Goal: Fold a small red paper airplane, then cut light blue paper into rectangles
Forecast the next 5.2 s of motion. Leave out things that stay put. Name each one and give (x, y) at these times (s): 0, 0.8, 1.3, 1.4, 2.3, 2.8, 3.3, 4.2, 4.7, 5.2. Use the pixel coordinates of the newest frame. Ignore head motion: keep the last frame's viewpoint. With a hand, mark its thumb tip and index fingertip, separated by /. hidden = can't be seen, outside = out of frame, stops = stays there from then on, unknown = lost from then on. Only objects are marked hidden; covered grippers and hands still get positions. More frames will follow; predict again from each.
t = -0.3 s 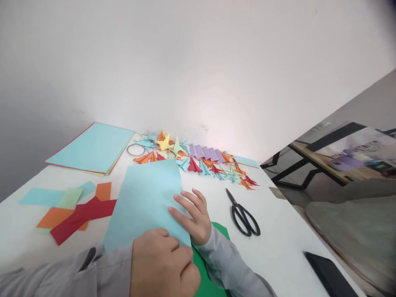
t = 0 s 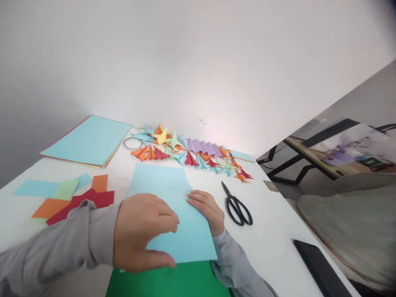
light blue paper sheet: (170, 210) (181, 194) (174, 190) (173, 191) (174, 193) (175, 193) (175, 194) (177, 196) stops
right hand: (195, 208)/(188, 202) (204, 200)/(201, 196) (197, 197)/(202, 191) (197, 197)/(199, 192) (199, 196)/(198, 191) (200, 185)/(198, 183) (200, 183)/(197, 181) stops

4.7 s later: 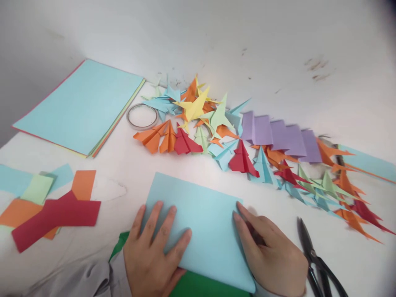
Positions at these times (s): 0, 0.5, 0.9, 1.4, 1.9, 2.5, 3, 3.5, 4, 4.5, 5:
light blue paper sheet: (198, 229) (200, 228) (199, 228) (193, 224) (192, 223) (191, 223) (191, 223) (189, 223) (195, 226) (200, 230) (201, 229)

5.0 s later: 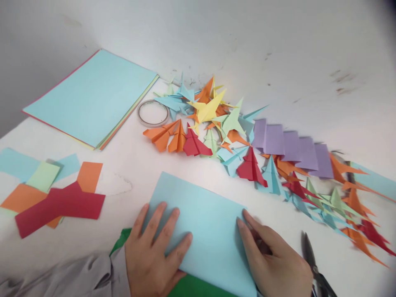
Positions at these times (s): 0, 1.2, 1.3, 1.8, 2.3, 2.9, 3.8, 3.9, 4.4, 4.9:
light blue paper sheet: (203, 233) (199, 229) (197, 228) (196, 225) (196, 223) (193, 215) (190, 232) (190, 226) stops
left hand: (193, 264)/(193, 236) (188, 266)/(191, 234) (188, 267)/(190, 234) (190, 275)/(191, 234) (181, 245)/(187, 232) (195, 222)/(189, 208) (172, 255)/(206, 235) (171, 255)/(205, 231) (166, 263)/(207, 241) (167, 259)/(204, 240)
right hand: (243, 221)/(245, 212) (245, 220)/(242, 210) (244, 220)/(242, 209) (240, 222)/(242, 209) (215, 245)/(241, 207) (214, 242)/(238, 206) (168, 292)/(204, 228) outside/(177, 231) outside/(200, 266) (204, 266)/(222, 224)

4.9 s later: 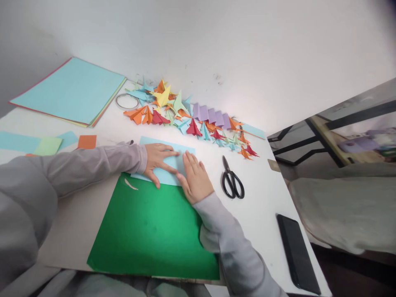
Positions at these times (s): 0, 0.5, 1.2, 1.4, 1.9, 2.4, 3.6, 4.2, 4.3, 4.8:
light blue paper sheet: (165, 163) (166, 162) (166, 163) (167, 163) (166, 163) (166, 163) (156, 145) (162, 154) (165, 155) (180, 150)
left hand: (156, 188)/(176, 172) (159, 196)/(177, 183) (159, 207)/(175, 186) (152, 208)/(168, 185) (123, 192)/(138, 180) (149, 182)/(153, 178) (151, 161)/(153, 160) (162, 170)/(162, 169) (158, 167)/(159, 167) (140, 148)/(139, 147)
right hand: (176, 175)/(183, 157) (172, 170)/(175, 152) (170, 171)/(172, 153) (171, 169)/(173, 153) (170, 170)/(173, 153) (170, 169)/(173, 155) (201, 165)/(196, 160) (173, 173)/(167, 168) (177, 173)/(171, 167) (192, 167)/(185, 160)

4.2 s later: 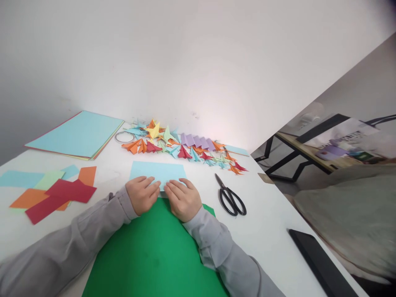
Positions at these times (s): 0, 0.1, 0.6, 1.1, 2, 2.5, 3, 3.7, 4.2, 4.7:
light blue paper sheet: (158, 176) (161, 176) (173, 171) (153, 177) (149, 176) (151, 174) (162, 170) (169, 164) (150, 173) (155, 182)
left hand: (159, 191)/(159, 191) (155, 189)/(156, 189) (137, 170)/(137, 171) (156, 194)/(159, 193) (156, 195)/(159, 193) (147, 185)/(152, 183) (121, 158)/(128, 156) (154, 186)/(160, 164) (142, 165)/(143, 160) (148, 172)/(148, 168)
right hand: (169, 193)/(163, 188) (173, 192)/(167, 187) (187, 186)/(179, 180) (168, 195)/(164, 191) (167, 196)/(160, 191) (177, 191)/(171, 187) (198, 179)/(192, 172) (184, 179)/(182, 183) (181, 182)/(183, 194) (183, 182)/(181, 192)

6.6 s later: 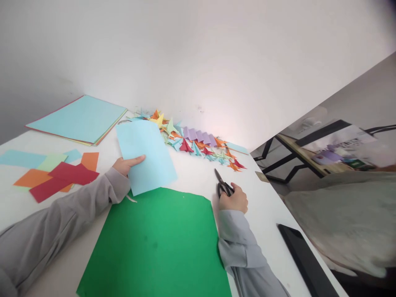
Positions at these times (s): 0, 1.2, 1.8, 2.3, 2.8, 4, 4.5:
black scissors: (224, 186) (194, 184) (196, 199) (194, 201) (196, 197) (189, 200) (189, 198)
left hand: (147, 157)/(143, 153) (141, 151)/(140, 148) (138, 149)/(136, 145) (141, 150)/(140, 143) (145, 157)/(144, 146) (146, 155)/(140, 145) (150, 157)/(143, 144)
right hand: (225, 192)/(231, 181) (206, 169)/(185, 168) (200, 178)/(175, 183) (198, 179)/(173, 184) (205, 177)/(186, 208) (203, 203)/(168, 182) (213, 194)/(175, 197)

